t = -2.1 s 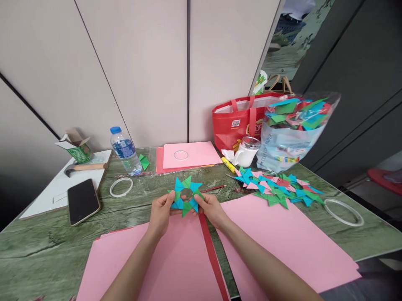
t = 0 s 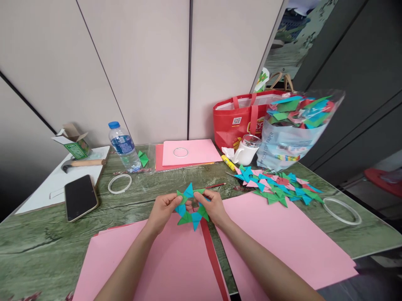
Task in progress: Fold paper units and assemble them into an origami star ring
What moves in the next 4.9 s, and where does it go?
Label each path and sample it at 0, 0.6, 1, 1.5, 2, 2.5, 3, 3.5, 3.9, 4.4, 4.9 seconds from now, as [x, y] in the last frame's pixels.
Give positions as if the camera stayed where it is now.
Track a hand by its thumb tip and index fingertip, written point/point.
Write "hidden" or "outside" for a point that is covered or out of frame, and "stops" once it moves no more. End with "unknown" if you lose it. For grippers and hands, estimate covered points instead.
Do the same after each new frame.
green and blue origami star ring: [192, 207] [191, 214] [184, 200] [182, 212] [182, 206] [187, 198] [185, 193] [186, 184] [187, 186] [188, 185] [202, 175]
left hand: [185, 197]/[190, 203] [189, 203]/[191, 213] [181, 193]/[182, 196] [183, 196]/[183, 199] [178, 189]/[181, 195] [175, 187]/[181, 186] [176, 191]/[169, 175] [181, 195]/[174, 183] [185, 199]/[182, 201] [185, 197]/[183, 199] [186, 197]/[181, 190]
right hand: [195, 194]/[195, 201] [192, 200]/[196, 200] [195, 193]/[193, 191] [191, 201]/[189, 199] [190, 203]/[189, 193] [195, 195]/[198, 190] [192, 199]/[192, 196] [192, 201]/[193, 195] [190, 203]/[191, 202] [189, 202]/[190, 204] [200, 188]/[201, 193]

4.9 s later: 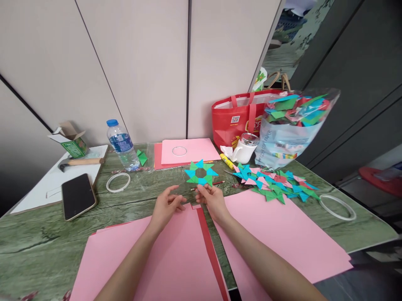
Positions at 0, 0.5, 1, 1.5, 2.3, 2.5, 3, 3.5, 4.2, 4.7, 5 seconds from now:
green and blue origami star ring: [201, 173] [217, 169] [251, 167] [251, 174] [251, 174] [251, 174] [251, 174] [251, 174] hidden hidden hidden
red pencil: [211, 185] [211, 185] [211, 185] [206, 189] [208, 181] [211, 188] [214, 209] stops
stack of pink and red paper: [151, 258] [151, 258] [151, 258] [151, 258] [151, 258] [151, 258] [151, 267] [151, 244] [176, 227] [175, 221] [178, 223]
stack of large pink sheets: [280, 240] [280, 240] [280, 240] [280, 240] [280, 240] [280, 240] [278, 242] [288, 227] [258, 196] [167, 250] [172, 242]
left hand: [184, 195]/[180, 188] [179, 193]/[176, 187] [173, 197]/[174, 194] [176, 196]/[176, 197] [170, 193]/[170, 188] [175, 196]/[175, 190] outside/[201, 273] outside/[192, 274] [193, 258]/[193, 233] [99, 230]/[119, 232] [124, 237]/[125, 222]
right hand: [199, 185]/[200, 191] [211, 178]/[213, 184] [235, 172]/[237, 173] [199, 192]/[197, 188] [204, 186]/[198, 183] [204, 188]/[198, 187] [278, 285]/[247, 258] [304, 250]/[283, 230] [309, 169]/[270, 146] outside/[130, 276] [148, 297]/[139, 270]

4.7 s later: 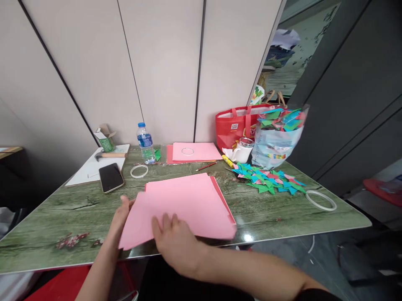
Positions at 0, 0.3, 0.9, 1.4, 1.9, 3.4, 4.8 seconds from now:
stack of large pink sheets: [179, 209] [181, 209] [185, 200] [183, 199] [184, 199] [182, 198] [173, 198]
left hand: [132, 194]/[143, 201] [147, 202]/[146, 195] [175, 209]/[174, 196] [206, 219]/[202, 205] [209, 226]/[206, 203] [197, 209]/[204, 193] [189, 200]/[196, 193]
right hand: [163, 237]/[155, 218] [163, 244]/[157, 226] [210, 207]/[202, 200] [240, 203]/[236, 202] [230, 193]/[228, 194] [231, 188]/[226, 188] [215, 223]/[209, 222]

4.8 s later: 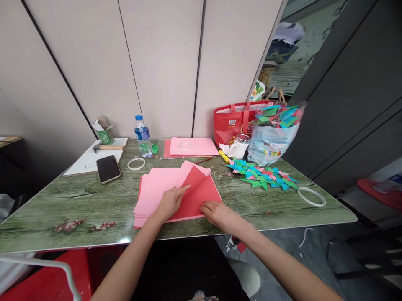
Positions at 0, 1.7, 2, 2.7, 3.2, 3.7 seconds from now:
stack of pink and red paper: [173, 196] [179, 198] [178, 203] [178, 204] [174, 208] [179, 211]
stack of large pink sheets: [166, 190] [170, 190] [161, 203] [156, 210] [152, 215] [164, 212]
red paper sheet: [200, 201] [174, 141] [174, 158] [175, 182] stops
red paper sheet: hidden hidden hidden hidden [207, 206] [230, 158]
left hand: [183, 193]/[190, 186] [190, 196]/[199, 187] [190, 200]/[201, 191] [196, 208]/[203, 197] [193, 205]/[208, 196] [194, 220]/[208, 218]
right hand: [206, 214]/[201, 214] [221, 155]/[209, 152] unknown

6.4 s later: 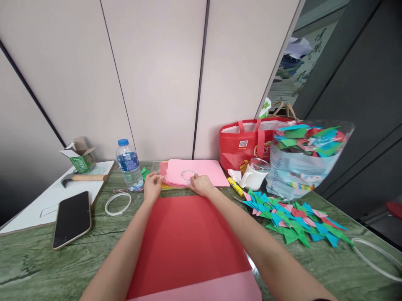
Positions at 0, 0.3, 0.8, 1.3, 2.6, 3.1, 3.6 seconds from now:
red paper in clear plastic sleeve: [164, 173] [164, 174] [166, 172] [167, 170] [175, 172] [180, 172] [184, 173]
left hand: [163, 178]/[164, 179] [164, 180]/[164, 181] [167, 174]/[164, 178] [168, 172]/[164, 174] [171, 178]/[154, 165] unknown
right hand: [187, 185]/[194, 181] [183, 186]/[191, 180] [188, 183]/[188, 182] [190, 181]/[191, 176] [192, 177]/[194, 174] [197, 174]/[197, 173] [199, 173]/[198, 173]

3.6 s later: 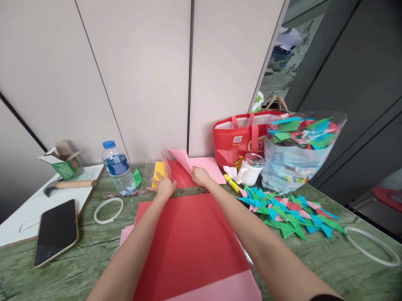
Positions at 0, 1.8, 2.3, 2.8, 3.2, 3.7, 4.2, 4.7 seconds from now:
red paper in clear plastic sleeve: [179, 173] [32, 71] [172, 166] [195, 248] [188, 249] stops
pink sheets with a small ring: [199, 169] [189, 173] [188, 174] [186, 175] [186, 175] [188, 173] stops
yellow paper in clear plastic sleeve: [159, 173] [159, 173] [159, 173] [159, 173] [152, 178] [156, 175] stops
left hand: [176, 181]/[168, 168] [88, 141]/[49, 116] [147, 199]/[137, 194] [138, 212]/[147, 212] [150, 185]/[147, 180] [157, 183]/[160, 178] [159, 184]/[162, 178] [159, 179]/[153, 172]
right hand: [194, 173]/[194, 172] [187, 181]/[184, 180] [195, 181]/[191, 180] [225, 210]/[225, 203] [171, 199]/[168, 196] [174, 197]/[170, 194] stops

